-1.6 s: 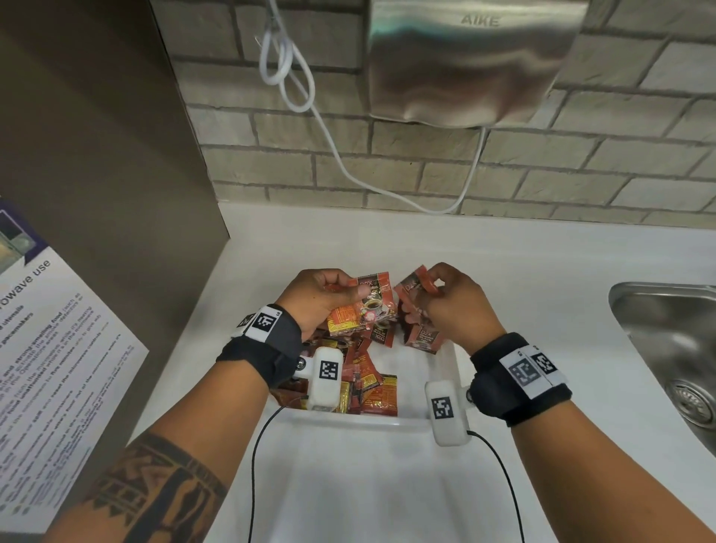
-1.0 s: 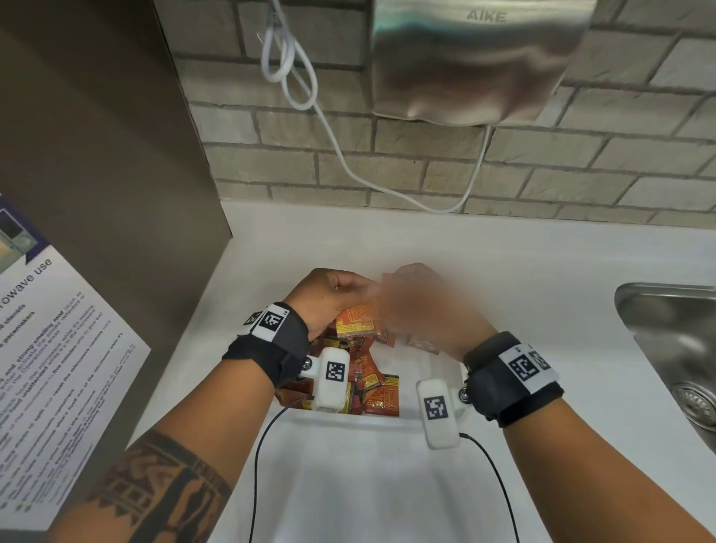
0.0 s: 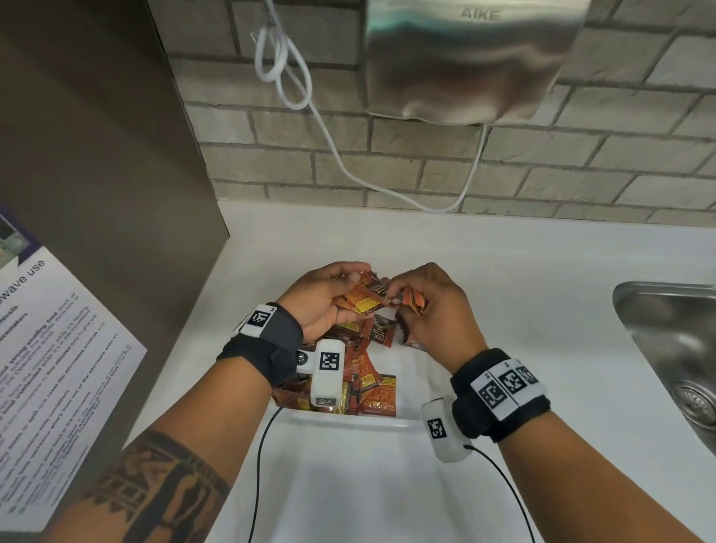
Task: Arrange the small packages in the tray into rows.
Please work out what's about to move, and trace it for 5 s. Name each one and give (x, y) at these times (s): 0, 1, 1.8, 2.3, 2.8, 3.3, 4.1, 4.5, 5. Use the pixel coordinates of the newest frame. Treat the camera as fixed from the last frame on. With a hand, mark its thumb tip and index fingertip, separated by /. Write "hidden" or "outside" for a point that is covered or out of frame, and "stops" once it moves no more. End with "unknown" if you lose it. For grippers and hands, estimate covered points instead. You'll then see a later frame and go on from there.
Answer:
stack of orange-black coffee sachets: (413, 299) (415, 294) (421, 291) (428, 287) (433, 265) (430, 268) (435, 275) (421, 288) (425, 282)
bunch of orange-yellow sachets: (365, 297) (366, 311) (354, 300) (352, 300) (369, 327) (372, 309) (352, 291) (364, 287) (370, 286)
orange-black coffee sachet: hidden (373, 289) (388, 291) (381, 281) (392, 282) (399, 268) (389, 295) (395, 305) hidden
left hand: (359, 281)/(371, 272) (385, 295)/(384, 277) (363, 278)/(372, 281) (366, 277)/(364, 270) (387, 311)/(384, 307) (388, 287)/(385, 291) (377, 295)/(373, 273) (382, 276)/(380, 262) (385, 275)/(380, 255)
right hand: (400, 311)/(388, 295) (380, 310)/(387, 291) (407, 301)/(397, 288) (392, 288)/(402, 277) (408, 271)/(412, 246) (387, 280)/(404, 244) (401, 289)/(404, 265) (393, 309)/(381, 287) (388, 300)/(394, 271)

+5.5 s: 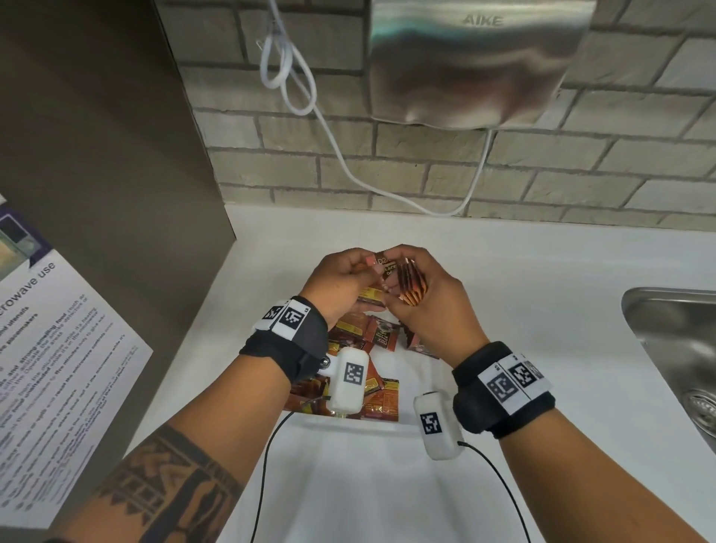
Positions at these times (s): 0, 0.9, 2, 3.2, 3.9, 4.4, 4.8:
stack of orange-black coffee sachets: (409, 281) (440, 275) (435, 270) (407, 289) (389, 272) (391, 274) (399, 281)
left hand: (382, 267)/(383, 269) (381, 293)/(379, 283) (404, 283)/(408, 286) (400, 314)/(429, 265) (410, 266)/(421, 247) (411, 280)/(412, 258) (426, 312)/(422, 273)
right hand: (382, 296)/(389, 255) (405, 270)/(408, 263) (405, 271)/(402, 271) (397, 286)/(390, 290) (395, 281)/(395, 270) (415, 279)/(425, 257) (416, 270)/(419, 267)

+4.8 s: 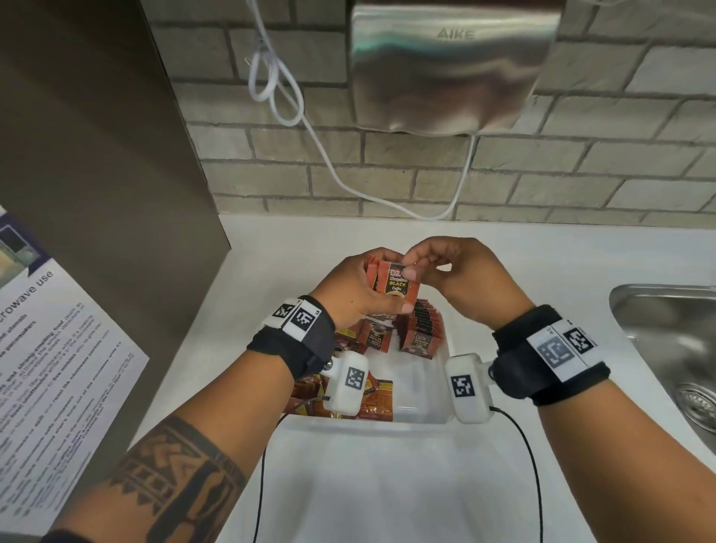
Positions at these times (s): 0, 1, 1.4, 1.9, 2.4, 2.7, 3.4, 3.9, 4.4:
stack of orange-black coffee sachets: (387, 281) hidden hidden hidden hidden hidden hidden (411, 324) (410, 316)
left hand: (414, 310)/(410, 273) (401, 375)/(420, 368) (405, 380)/(410, 375) (409, 383)/(410, 378) (412, 383)/(412, 375) (414, 385)/(412, 377) (411, 384)/(418, 379) (434, 346)/(424, 339) (430, 344)/(420, 327)
right hand: (403, 270)/(406, 267) (437, 335)/(431, 338) (434, 335)/(432, 331) (429, 336)/(428, 328) (437, 339)/(432, 332) (437, 340)/(430, 336) (433, 342)/(429, 334) (424, 329)/(428, 323) (429, 308)/(430, 307)

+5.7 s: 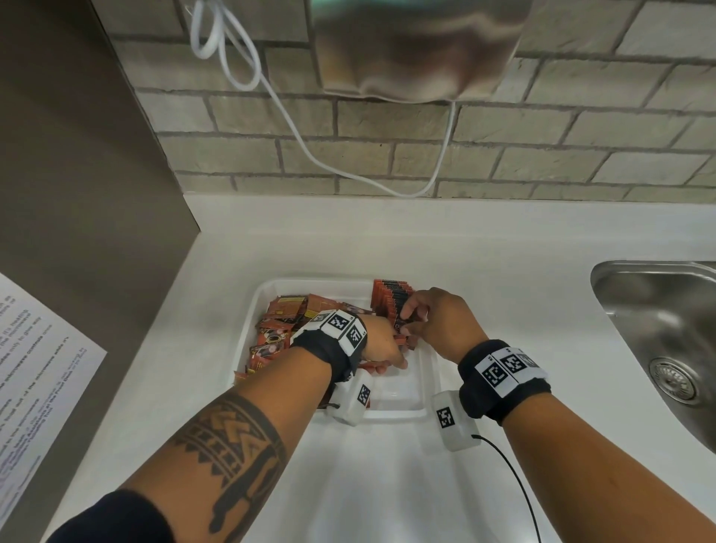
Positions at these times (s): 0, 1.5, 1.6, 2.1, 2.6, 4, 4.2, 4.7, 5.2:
stack of orange-black coffee sachets: hidden (382, 296) (383, 297) (348, 308) (395, 341) (396, 345) (397, 345) (395, 346) (387, 305)
orange-black coffee sachet: hidden (393, 296) (396, 299) (399, 324) (401, 330) (404, 329) (404, 330) (404, 330) hidden
left hand: (407, 360)/(387, 365) (402, 320)/(404, 305) (405, 322)/(404, 305) (351, 330)/(338, 332) (385, 365)/(378, 365) (386, 365)/(377, 361) (387, 365)/(379, 364) (388, 366)/(377, 366) (405, 333)/(401, 332)
right hand: (408, 330)/(406, 321) (402, 291)/(404, 286) (403, 292)/(403, 287) (410, 308)/(408, 310) (411, 327)/(405, 321) (423, 329)/(407, 320) (425, 329)/(409, 322) (418, 333)/(404, 322) (399, 316)/(403, 307)

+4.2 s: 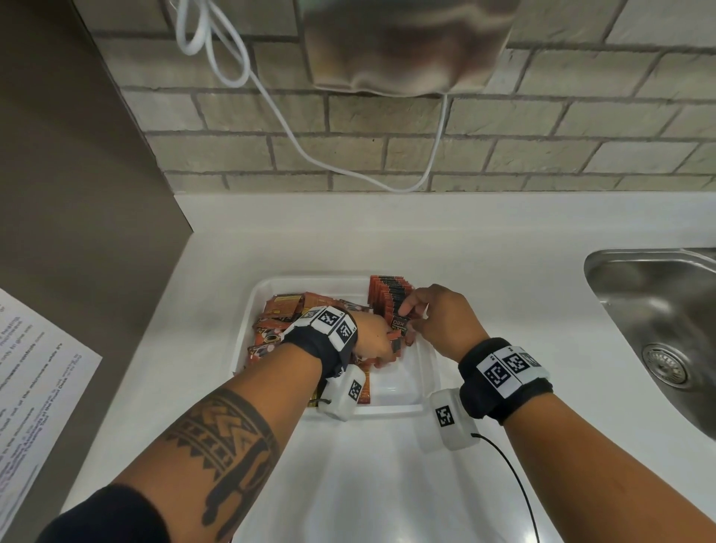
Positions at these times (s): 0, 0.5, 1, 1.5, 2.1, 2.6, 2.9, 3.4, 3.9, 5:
stack of orange-black coffee sachets: (395, 340) (394, 342) (385, 301) (381, 297) (383, 337) (399, 344) (399, 343) (394, 341) (382, 307) (397, 349)
left hand: (386, 360)/(378, 360) (387, 362)/(376, 362) (403, 328)/(400, 327) (398, 330)/(392, 316) (385, 361)/(366, 361) (399, 364)/(380, 368) (401, 363)/(381, 367) (390, 361)/(384, 367) (400, 333)/(399, 324) (395, 369)/(377, 363)
right hand: (423, 323)/(407, 317) (416, 328)/(402, 317) (397, 311)/(401, 303) (399, 286)/(398, 285) (407, 324)/(402, 328) (410, 330)/(401, 321) (410, 332)/(401, 320) (416, 320)/(408, 313) (401, 303)/(400, 301) (411, 336)/(406, 331)

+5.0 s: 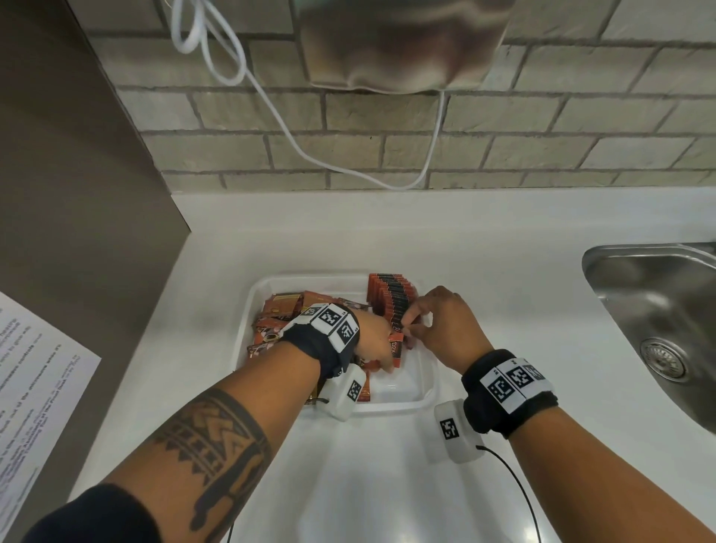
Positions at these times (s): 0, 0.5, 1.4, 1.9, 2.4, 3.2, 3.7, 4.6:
stack of orange-black coffee sachets: (396, 346) (396, 346) (380, 293) (346, 301) hidden hidden (396, 331) hidden
orange-black coffee sachet: hidden hidden (389, 289) (392, 319) (405, 338) (403, 332) hidden hidden
left hand: (394, 366)/(376, 360) (396, 366)/(378, 363) (402, 322)/(396, 310) (372, 328)/(353, 325) (406, 370)/(388, 369) (406, 372)/(395, 362) (391, 352)/(406, 358) (376, 334)/(348, 326)
right hand: (410, 333)/(405, 328) (406, 331)/(404, 324) (404, 287)/(405, 288) (405, 307)/(407, 310) (409, 333)/(407, 336) (409, 334)/(407, 326) (412, 313)/(412, 314) (417, 311)/(413, 314)

